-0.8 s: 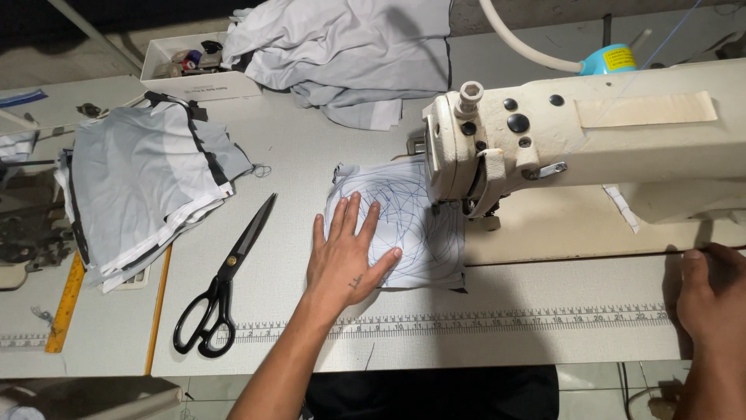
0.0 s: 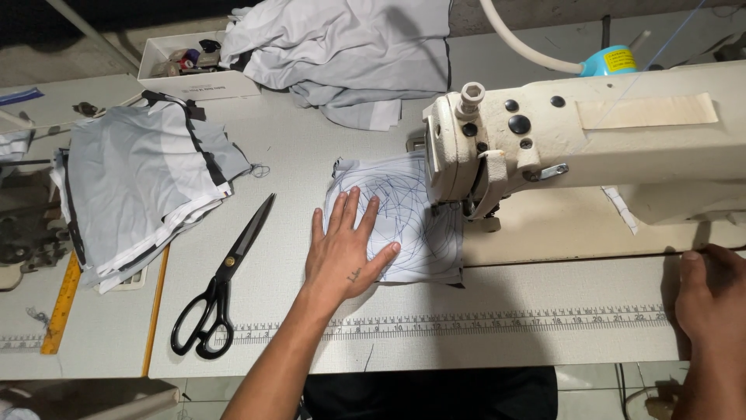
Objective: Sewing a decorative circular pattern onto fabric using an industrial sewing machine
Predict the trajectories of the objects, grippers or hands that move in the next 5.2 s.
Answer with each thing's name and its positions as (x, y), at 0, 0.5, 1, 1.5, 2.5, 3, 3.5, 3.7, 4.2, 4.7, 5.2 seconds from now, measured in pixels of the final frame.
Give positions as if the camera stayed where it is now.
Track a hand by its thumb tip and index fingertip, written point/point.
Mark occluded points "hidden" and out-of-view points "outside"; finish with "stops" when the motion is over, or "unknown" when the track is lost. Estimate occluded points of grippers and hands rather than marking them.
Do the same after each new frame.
white fabric square with blue stitching: (395, 220) (395, 217) (394, 214) (393, 210) (215, 322) (375, 213) (393, 234) (396, 238) (403, 238) (406, 234) (403, 219)
right hand: (694, 256)/(705, 247) (693, 256)/(704, 247) (693, 255)/(707, 247) (692, 256)/(703, 247) (473, 200)/(504, 156) (674, 250)/outside (694, 258)/outside (693, 258)/outside (690, 258)/(723, 240) stops

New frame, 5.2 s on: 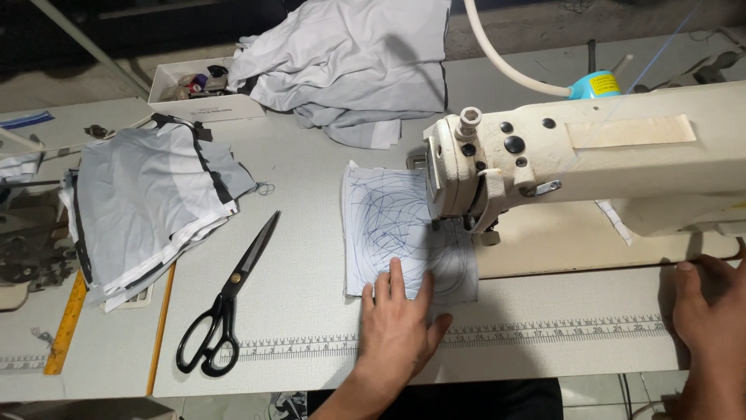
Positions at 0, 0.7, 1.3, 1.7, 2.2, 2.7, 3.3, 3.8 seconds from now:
white fabric square with blue stitching: (409, 233) (404, 217) (397, 208) stops
left hand: (451, 318)/(427, 270) (445, 289)/(423, 258) (430, 259)/(403, 224) (430, 261)/(405, 226) (430, 264)/(407, 230) (430, 265)/(407, 232) stops
right hand: (686, 266)/(712, 253) (693, 263)/(732, 253) (707, 273)/outside stops

